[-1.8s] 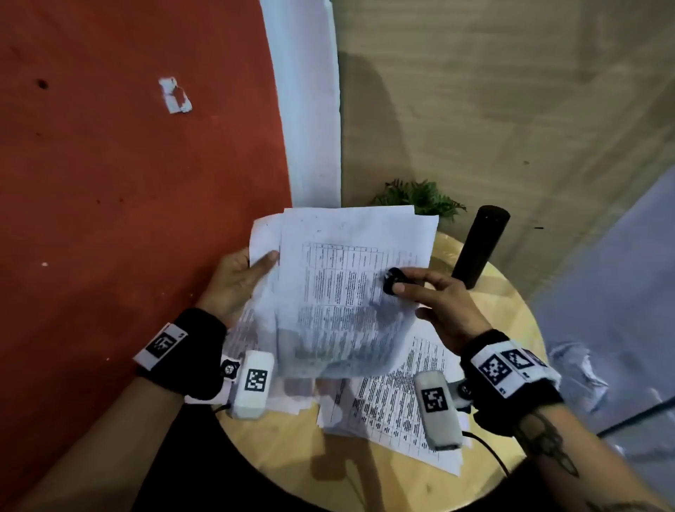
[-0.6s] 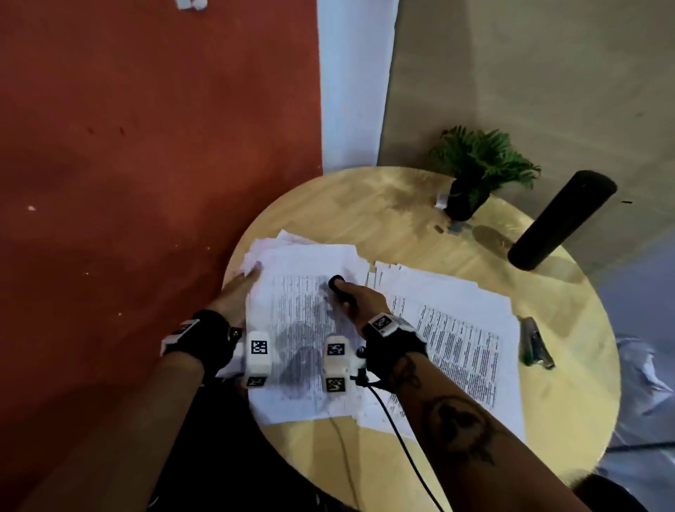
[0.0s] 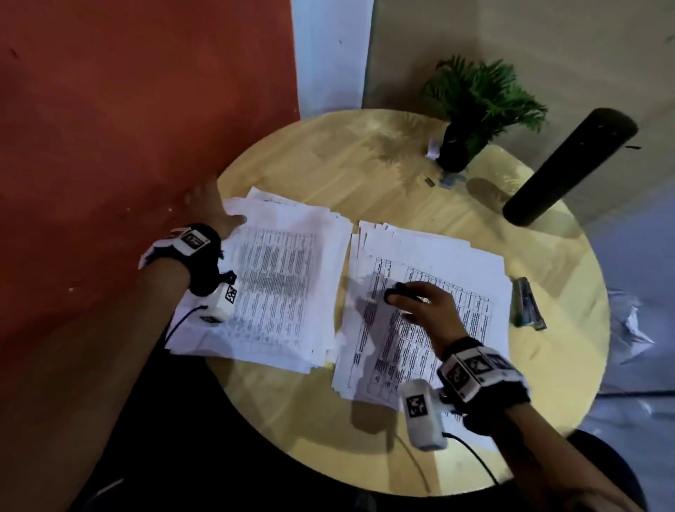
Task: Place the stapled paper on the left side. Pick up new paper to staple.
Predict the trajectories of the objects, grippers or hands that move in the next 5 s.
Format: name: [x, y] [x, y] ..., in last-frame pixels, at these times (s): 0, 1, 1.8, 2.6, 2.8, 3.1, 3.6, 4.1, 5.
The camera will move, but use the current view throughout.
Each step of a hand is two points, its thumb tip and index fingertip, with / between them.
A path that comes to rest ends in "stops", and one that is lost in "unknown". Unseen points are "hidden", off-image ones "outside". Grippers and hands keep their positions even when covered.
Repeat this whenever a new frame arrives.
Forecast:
small black staple remover: [398, 293] [451, 323] [560, 296] outside outside outside outside outside hidden
set of printed sheets: [269, 283] [292, 457] stops
set of printed sheets: [422, 333] [448, 333] [518, 338] hidden hidden hidden hidden hidden hidden
left hand: [247, 221]/[217, 181] [417, 281]/[386, 279] [421, 256]/[422, 246] [555, 191]/[524, 57] [644, 219]/[578, 179] outside/[630, 205] outside unknown
right hand: [389, 297]/[396, 288] [446, 325]/[456, 324] [590, 321]/[559, 286] outside outside outside outside unknown

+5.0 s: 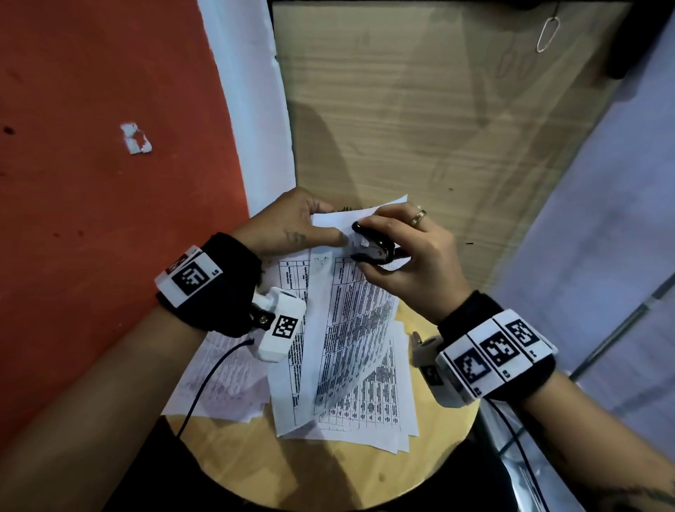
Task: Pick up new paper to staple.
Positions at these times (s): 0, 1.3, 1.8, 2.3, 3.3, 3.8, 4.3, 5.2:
small black staple remover: [372, 244] [375, 242] [388, 237] [384, 248] [383, 247] [368, 253] stops
set of printed sheets: [343, 317] [343, 314] [363, 318] [328, 290] [333, 314] [337, 323] stops
left hand: [353, 240]/[355, 239] [349, 239]/[357, 230] [360, 234]/[361, 227] [331, 231]/[331, 234] [357, 243]/[348, 238] [361, 244]/[339, 243] [363, 238]/[346, 244] [353, 248]/[343, 248]
right hand: [362, 256]/[360, 222] [356, 248]/[358, 223] [364, 246]/[370, 218] [368, 265]/[373, 231] [367, 262]/[368, 230] [363, 256]/[358, 230] stops

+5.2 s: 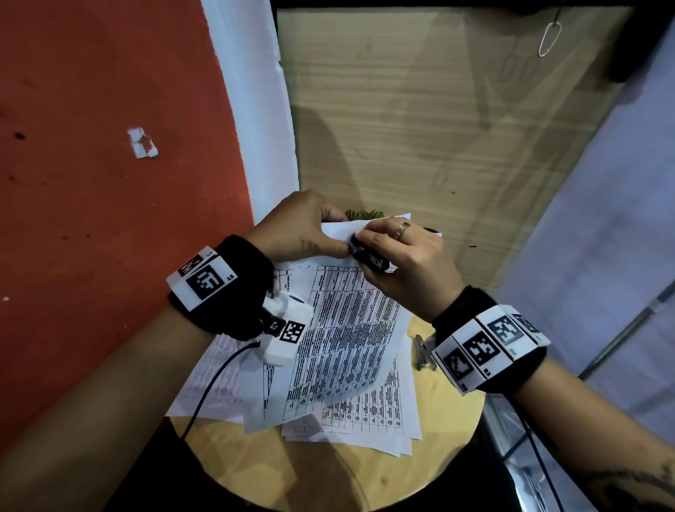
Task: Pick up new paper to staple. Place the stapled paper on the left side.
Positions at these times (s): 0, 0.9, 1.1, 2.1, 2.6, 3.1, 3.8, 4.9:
small black staple remover: [369, 254] [378, 249] [393, 238] [380, 297] [374, 267] [384, 353] [380, 395] [375, 393]
set of printed sheets: [337, 322] [345, 331] [344, 316] [312, 304] [313, 272] [218, 310] [233, 362] [221, 362]
set of printed sheets: [361, 419] [361, 419] [361, 419] [361, 419] [361, 419] [361, 419] [361, 419] [367, 307]
left hand: [355, 251]/[345, 251] [357, 246]/[362, 246] [349, 237]/[347, 240] [297, 248]/[306, 235] [283, 284]/[272, 260] [186, 295]/[176, 287] [206, 354]/[181, 333] [342, 351]/[320, 358]
right hand: [362, 254]/[358, 235] [364, 250]/[361, 234] [374, 242]/[380, 222] [383, 313]/[367, 285] [371, 274]/[365, 259] [375, 342]/[383, 348] [376, 387]/[372, 396] [369, 387]/[369, 392]

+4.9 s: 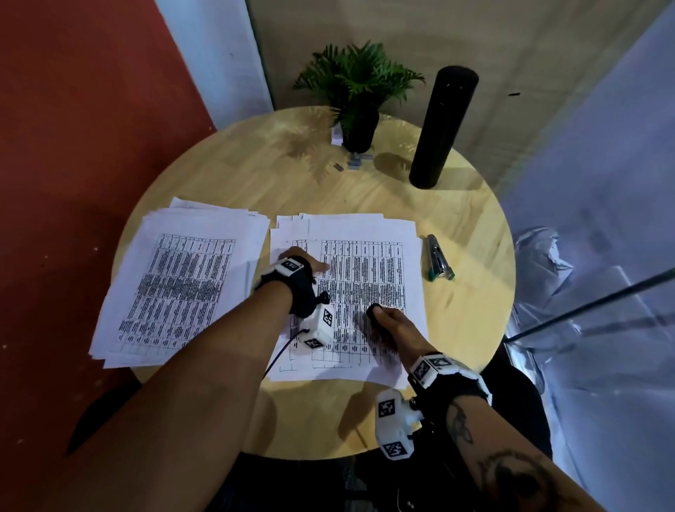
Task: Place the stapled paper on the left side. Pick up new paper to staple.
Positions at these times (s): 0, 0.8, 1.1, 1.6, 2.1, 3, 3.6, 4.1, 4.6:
small black staple remover: [376, 316] [375, 315] [399, 297] [442, 221] [545, 173] [522, 109] [256, 120] [262, 133] [260, 131]
set of printed sheets: [353, 301] [356, 284] [337, 306] [249, 394] hidden hidden hidden hidden hidden
left hand: [332, 264]/[306, 272] [324, 250]/[312, 249] [314, 240]/[299, 241] [268, 222]/[257, 216] [214, 140]/outside [216, 86]/[159, 111] [227, 105]/[191, 118] [245, 110]/[155, 123] [215, 123]/[121, 140]
right hand: [368, 310]/[368, 315] [369, 310]/[369, 312] [392, 297]/[394, 287] [467, 248]/[435, 179] [551, 247]/[539, 115] [426, 148]/outside [262, 176]/[192, 42] [272, 156]/[212, 68] [233, 138]/[221, 81]

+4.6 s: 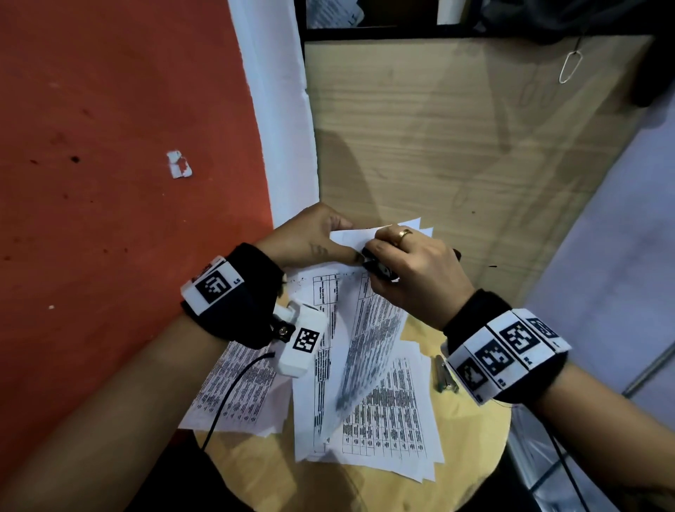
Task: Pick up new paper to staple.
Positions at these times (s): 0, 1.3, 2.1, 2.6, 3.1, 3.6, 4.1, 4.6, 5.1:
small black staple remover: [378, 265] [415, 265] [407, 273] [418, 250] [393, 264] [392, 265] [390, 267] [390, 269] [397, 266]
set of printed sheets: [353, 333] [383, 298] [384, 314] [377, 315] [387, 337] [376, 331] [360, 342] [357, 341] [369, 336]
left hand: [364, 262]/[359, 263] [364, 237]/[355, 244] [372, 263]/[355, 262] [380, 252]/[365, 263] [391, 258]/[361, 263] [379, 257]/[373, 264] [377, 262]/[363, 264] [380, 267]/[362, 267] [380, 266]/[377, 264]
right hand: [372, 266]/[368, 253] [400, 270]/[405, 252] [392, 295]/[384, 257] [396, 270]/[400, 236] [389, 277]/[377, 242] [389, 272]/[377, 246] [388, 272]/[377, 249] [383, 271]/[380, 253] [387, 267]/[379, 251]

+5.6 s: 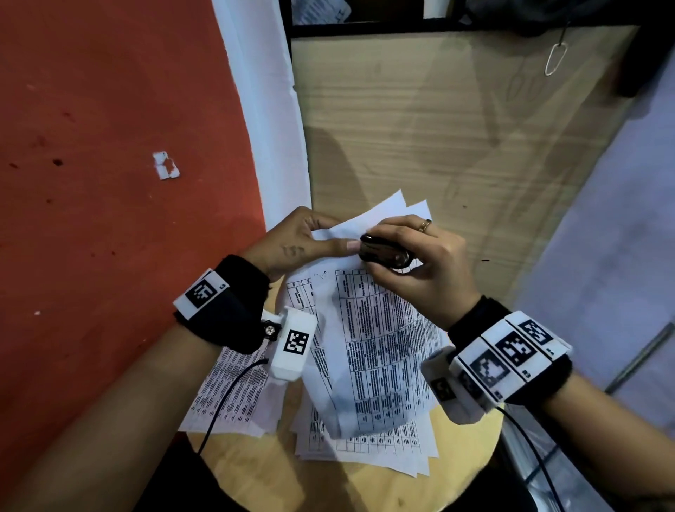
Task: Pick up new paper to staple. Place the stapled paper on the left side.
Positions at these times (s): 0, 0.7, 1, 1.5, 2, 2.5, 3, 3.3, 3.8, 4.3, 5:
small black staple remover: [385, 251] [414, 261] [428, 280] [423, 278] [419, 280] [409, 362] [399, 416] [398, 414] [395, 414] [394, 411] [422, 323]
set of printed sheets: [369, 322] [359, 297] [350, 301] [364, 287] [356, 276] [242, 325] [236, 372] stops
set of printed sheets: [371, 445] [371, 445] [371, 445] [371, 445] [371, 445] [371, 445] [371, 445] [371, 445] [364, 345] [382, 339] [383, 316]
left hand: [360, 247]/[371, 248] [354, 231]/[355, 236] [333, 239]/[331, 243] [316, 244]/[316, 225] [311, 273]/[293, 246] [198, 302]/[196, 290] [200, 348]/[192, 337] [213, 337]/[201, 331] [343, 366]/[317, 361] [345, 357]/[339, 355] [338, 325]/[339, 312]
right hand: [368, 259]/[368, 232] [394, 266]/[400, 247] [401, 291]/[412, 267] [430, 300]/[413, 266] [422, 299]/[411, 267] [401, 358]/[408, 358] [393, 413]/[394, 422] [394, 408]/[396, 413] [392, 406]/[396, 413] [392, 405]/[394, 411] [431, 329]/[420, 315]

